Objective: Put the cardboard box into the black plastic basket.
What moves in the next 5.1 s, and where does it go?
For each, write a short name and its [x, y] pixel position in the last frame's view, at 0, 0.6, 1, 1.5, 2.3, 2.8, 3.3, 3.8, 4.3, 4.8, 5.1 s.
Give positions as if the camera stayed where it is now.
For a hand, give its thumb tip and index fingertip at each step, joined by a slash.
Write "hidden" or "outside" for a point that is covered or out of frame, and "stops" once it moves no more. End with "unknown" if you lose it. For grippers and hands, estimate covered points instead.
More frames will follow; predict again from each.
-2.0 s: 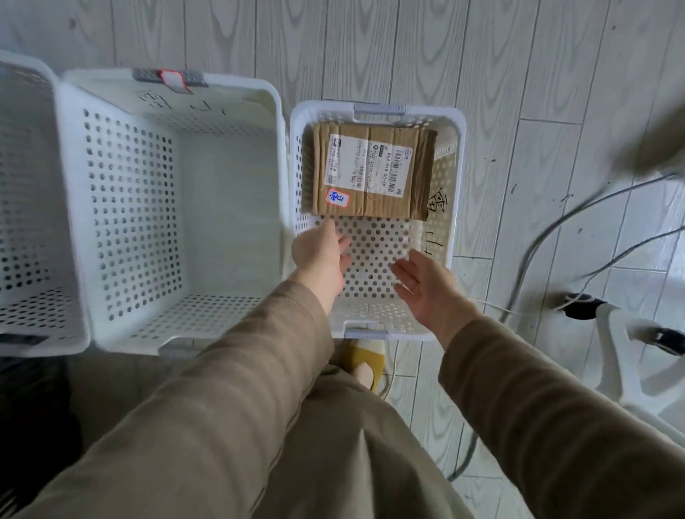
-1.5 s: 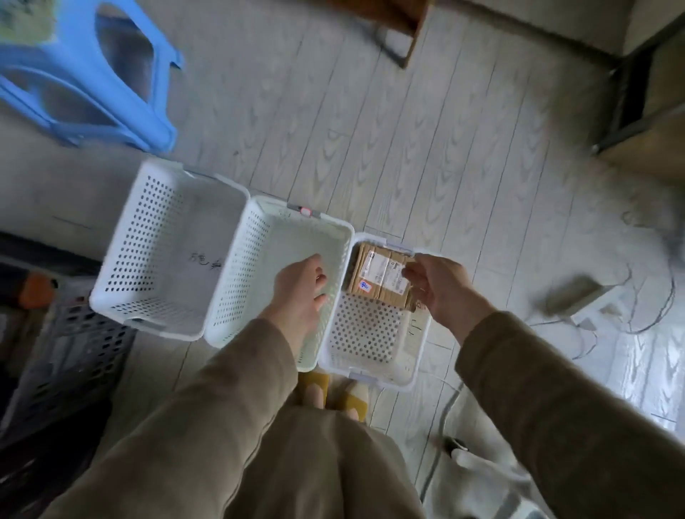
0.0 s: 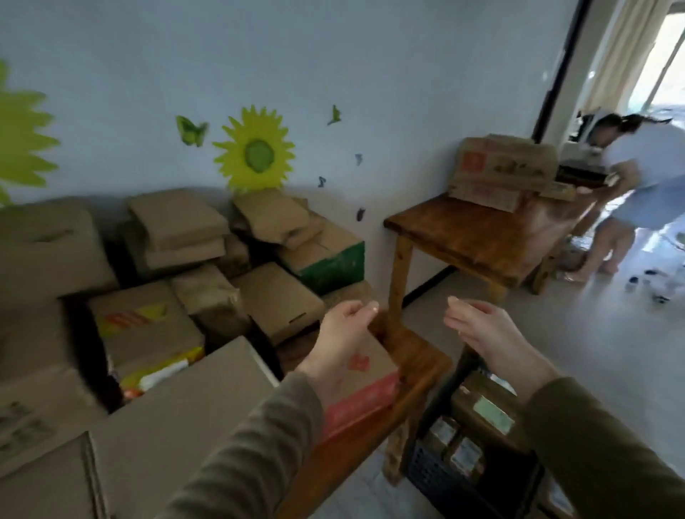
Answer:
flat cardboard box with handwriting above label: [177, 217] [177, 217] [177, 217] [177, 217] [144, 175] [145, 160] [156, 162] [230, 204] [389, 274] [636, 375] outside
left hand: [379, 299]/[372, 307] [204, 295]/[191, 299] [159, 257]/[140, 265] [151, 224]/[130, 234] [140, 204]/[124, 211] [195, 189]/[181, 162] [122, 194]/[86, 190] [206, 218]/[188, 218] [359, 282]/[349, 274] [597, 380]/[578, 361] [669, 422]/[651, 408]
right hand: [445, 297]/[446, 301] [290, 269]/[293, 270] [250, 243]/[257, 245] [218, 212]/[229, 215] [202, 198]/[199, 190] [159, 167]/[157, 175] [193, 174]/[179, 174] [260, 203]/[254, 199] [419, 280]/[414, 272] [684, 401]/[678, 384] outside

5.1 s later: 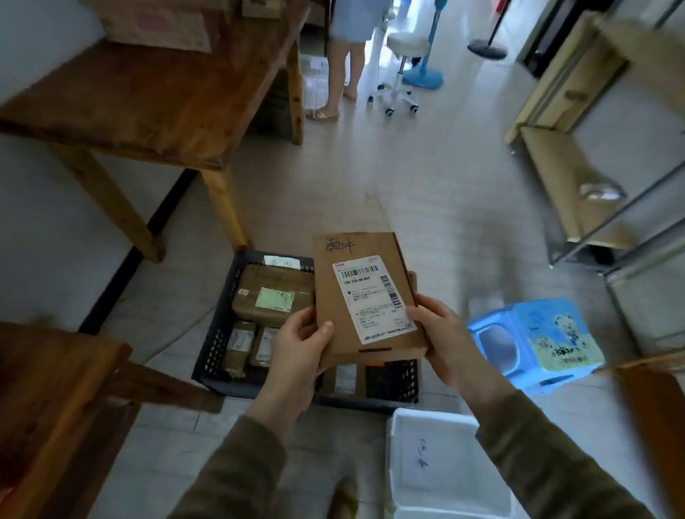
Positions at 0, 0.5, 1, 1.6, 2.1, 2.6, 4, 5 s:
flat cardboard box with handwriting above label: [367, 297] [377, 285] [368, 323] [350, 313] [348, 313] [351, 297] hidden hidden
left hand: [330, 322]/[321, 304] [356, 296]/[346, 295] [357, 335]/[354, 340] [337, 329]/[334, 335] [339, 336]/[343, 332] [347, 304]/[350, 308] outside unknown
right hand: [404, 311]/[399, 295] [397, 308]/[394, 310] [382, 338]/[380, 342] [359, 329]/[359, 331] [358, 334]/[354, 332] [361, 314]/[358, 315] outside outside

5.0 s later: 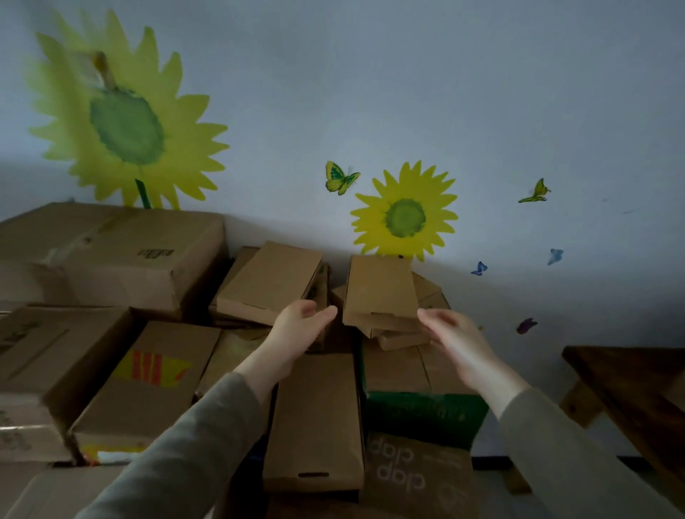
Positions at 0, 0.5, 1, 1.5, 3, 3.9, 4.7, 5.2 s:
flat cardboard box with handwriting below label: [381, 291] [380, 291] [348, 249] [333, 245] outside hidden outside outside
left hand: [334, 306]/[313, 296] [353, 303]/[345, 299] [337, 271]/[321, 266] [364, 296]/[355, 260] outside/[477, 495] unknown
right hand: [414, 306]/[419, 308] [408, 299]/[416, 297] [387, 273]/[394, 264] [363, 259]/[354, 250] outside unknown

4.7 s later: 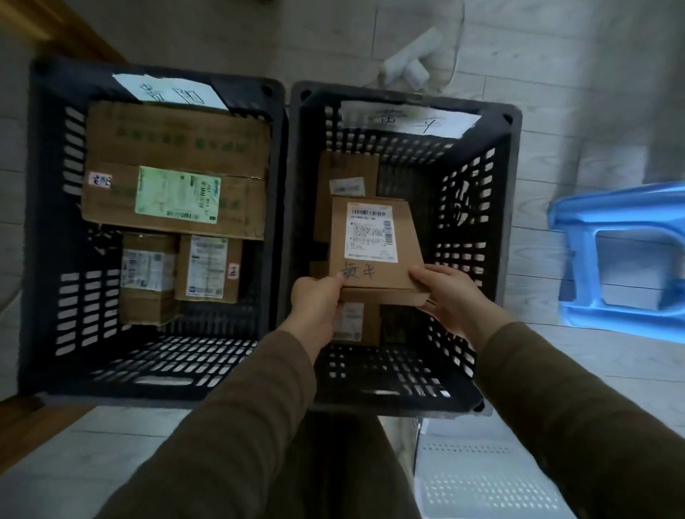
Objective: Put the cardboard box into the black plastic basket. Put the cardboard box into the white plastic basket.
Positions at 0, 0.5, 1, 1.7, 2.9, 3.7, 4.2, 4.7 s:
flat cardboard box with handwriting below label: [375, 248] [350, 197] [348, 193] [342, 200] [342, 200] hidden hidden hidden
right hand: [409, 271]/[413, 269] [375, 224]/[378, 218] [375, 227]/[374, 214] [394, 226]/[400, 226] unknown

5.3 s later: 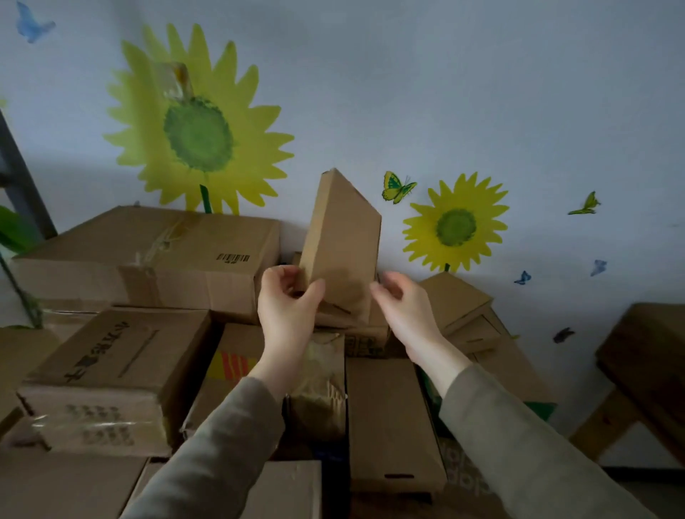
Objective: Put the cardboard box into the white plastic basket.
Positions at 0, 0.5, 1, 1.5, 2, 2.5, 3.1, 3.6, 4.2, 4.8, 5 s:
flat cardboard box with small red-edged sticker: [342, 248] [362, 261] [371, 266] [371, 282] [312, 276] [356, 290] [368, 301] [374, 323] [427, 365] outside outside
left hand: [319, 277]/[298, 266] [353, 301]/[345, 277] [316, 304]/[312, 281] [332, 291]/[320, 286] [297, 284]/[286, 291] [290, 282]/[293, 291] [325, 300]/[329, 302] [330, 317]/[332, 318] [379, 366]/[379, 358] outside outside
right hand: [372, 280]/[379, 268] [383, 285]/[374, 275] [417, 298]/[401, 279] [419, 305]/[402, 300] [410, 294]/[397, 306] [413, 303]/[410, 302] [410, 307]/[405, 310] [422, 314]/[412, 321] [485, 354]/[467, 353] outside unknown

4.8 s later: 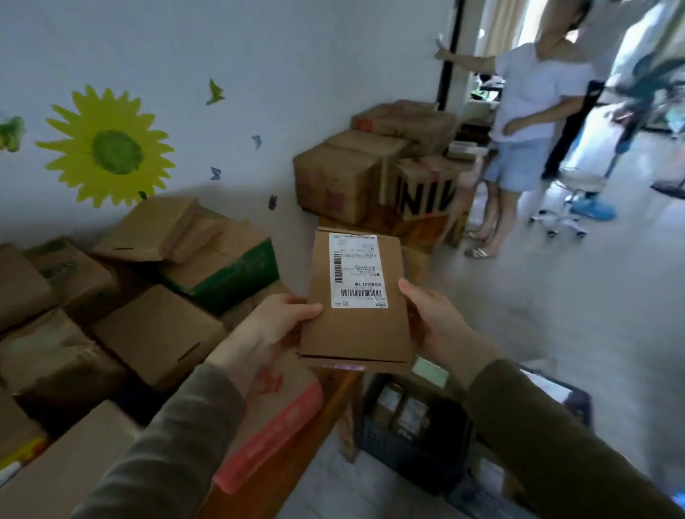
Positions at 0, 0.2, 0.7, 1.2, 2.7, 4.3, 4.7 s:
flat cardboard box with small red-edged sticker: [356, 300] [475, 326] outside outside outside outside outside
left hand: [321, 308]/[323, 308] [439, 329]/[439, 330] outside outside outside outside outside
right hand: [396, 283]/[387, 292] [514, 312]/[508, 322] outside outside outside outside outside

